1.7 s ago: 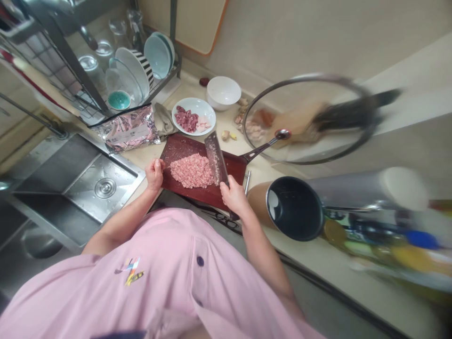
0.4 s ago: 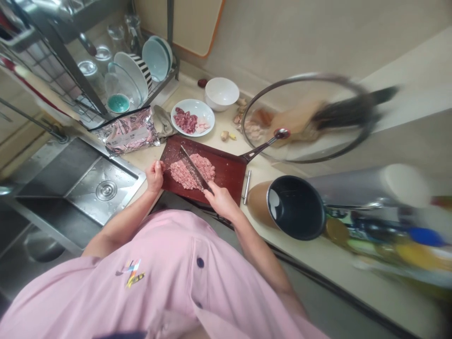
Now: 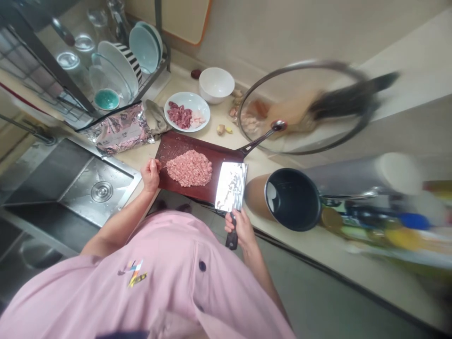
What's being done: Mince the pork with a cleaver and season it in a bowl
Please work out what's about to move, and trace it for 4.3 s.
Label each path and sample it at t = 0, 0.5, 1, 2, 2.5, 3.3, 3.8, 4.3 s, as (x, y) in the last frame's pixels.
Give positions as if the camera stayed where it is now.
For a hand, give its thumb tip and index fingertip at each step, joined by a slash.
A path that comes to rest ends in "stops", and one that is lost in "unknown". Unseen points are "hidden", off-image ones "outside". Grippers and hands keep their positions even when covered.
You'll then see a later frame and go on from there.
steel cleaver with black handle: (230, 186) (202, 162) (192, 161) (187, 163) (181, 166) (196, 160) (188, 166) (182, 181)
left hand: (152, 160)/(160, 169) (152, 160)/(160, 168) (152, 161)/(160, 168) (152, 161)/(160, 169) (152, 161)/(159, 168) (152, 161)/(160, 169) (152, 162)/(160, 168) (131, 160)/(142, 165)
right hand: (230, 207)/(233, 212) (203, 187)/(203, 188) (201, 185)/(201, 185) (200, 184)/(199, 184) (197, 187)/(194, 184) (207, 181)/(206, 182) (203, 187)/(201, 186) (204, 200)/(201, 195)

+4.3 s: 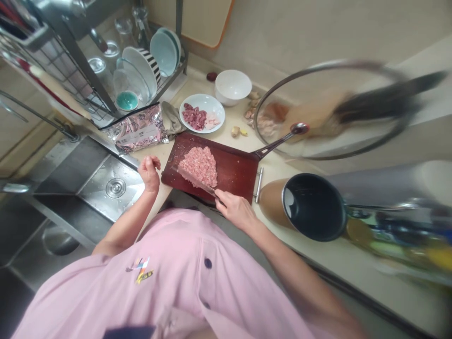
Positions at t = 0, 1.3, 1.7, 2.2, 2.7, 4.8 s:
steel cleaver with black handle: (195, 181) (213, 154) (202, 149) (195, 156) (198, 159) hidden
left hand: (148, 156)/(157, 162) (168, 151)/(173, 160) (168, 151)/(173, 160) (167, 152)/(173, 161) stops
right hand: (217, 201)/(214, 195) (221, 177)/(220, 178) (212, 175)/(212, 173) (206, 179)/(205, 178) (208, 180)/(207, 177) unknown

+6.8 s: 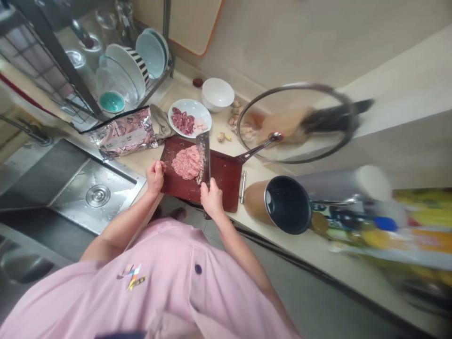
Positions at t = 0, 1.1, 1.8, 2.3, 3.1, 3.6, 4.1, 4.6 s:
steel cleaver with black handle: hidden (198, 152) (194, 163) (194, 165) (193, 168) (186, 168) (191, 161) (195, 156)

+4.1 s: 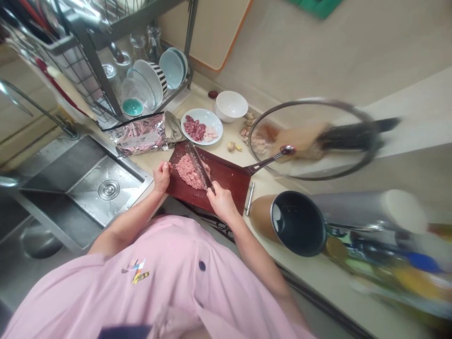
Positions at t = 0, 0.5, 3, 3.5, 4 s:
steel cleaver with black handle: (198, 165) (203, 160) (209, 171) (204, 168) (198, 164)

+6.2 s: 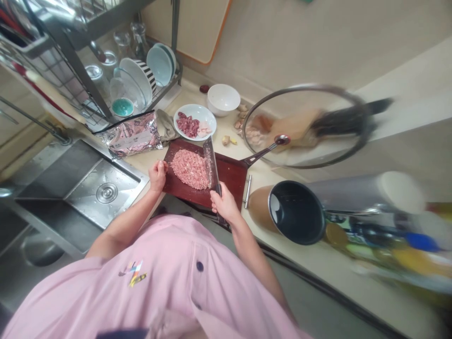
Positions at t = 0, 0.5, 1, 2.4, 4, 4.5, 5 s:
steel cleaver with black handle: (211, 166) (205, 167) (199, 167) (176, 170) hidden (212, 168) (206, 167)

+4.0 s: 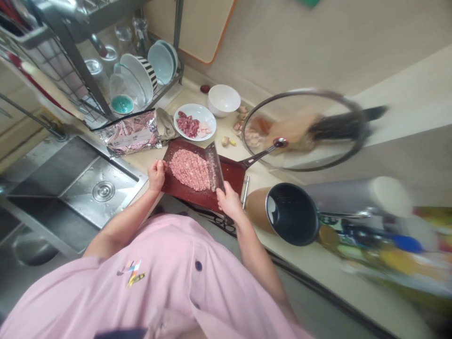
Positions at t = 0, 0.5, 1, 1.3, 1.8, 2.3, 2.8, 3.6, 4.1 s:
steel cleaver with black handle: hidden (211, 168) (206, 167) (205, 167) (216, 166) (214, 174) (217, 185) (207, 169) (215, 184)
left hand: (160, 160)/(166, 169) (160, 160)/(165, 169) (161, 160)/(166, 169) (162, 160)/(167, 169) (200, 222)/(216, 196) (201, 207)/(216, 180) (201, 189)/(208, 159) (216, 222)/(231, 192) (208, 200)/(215, 168)

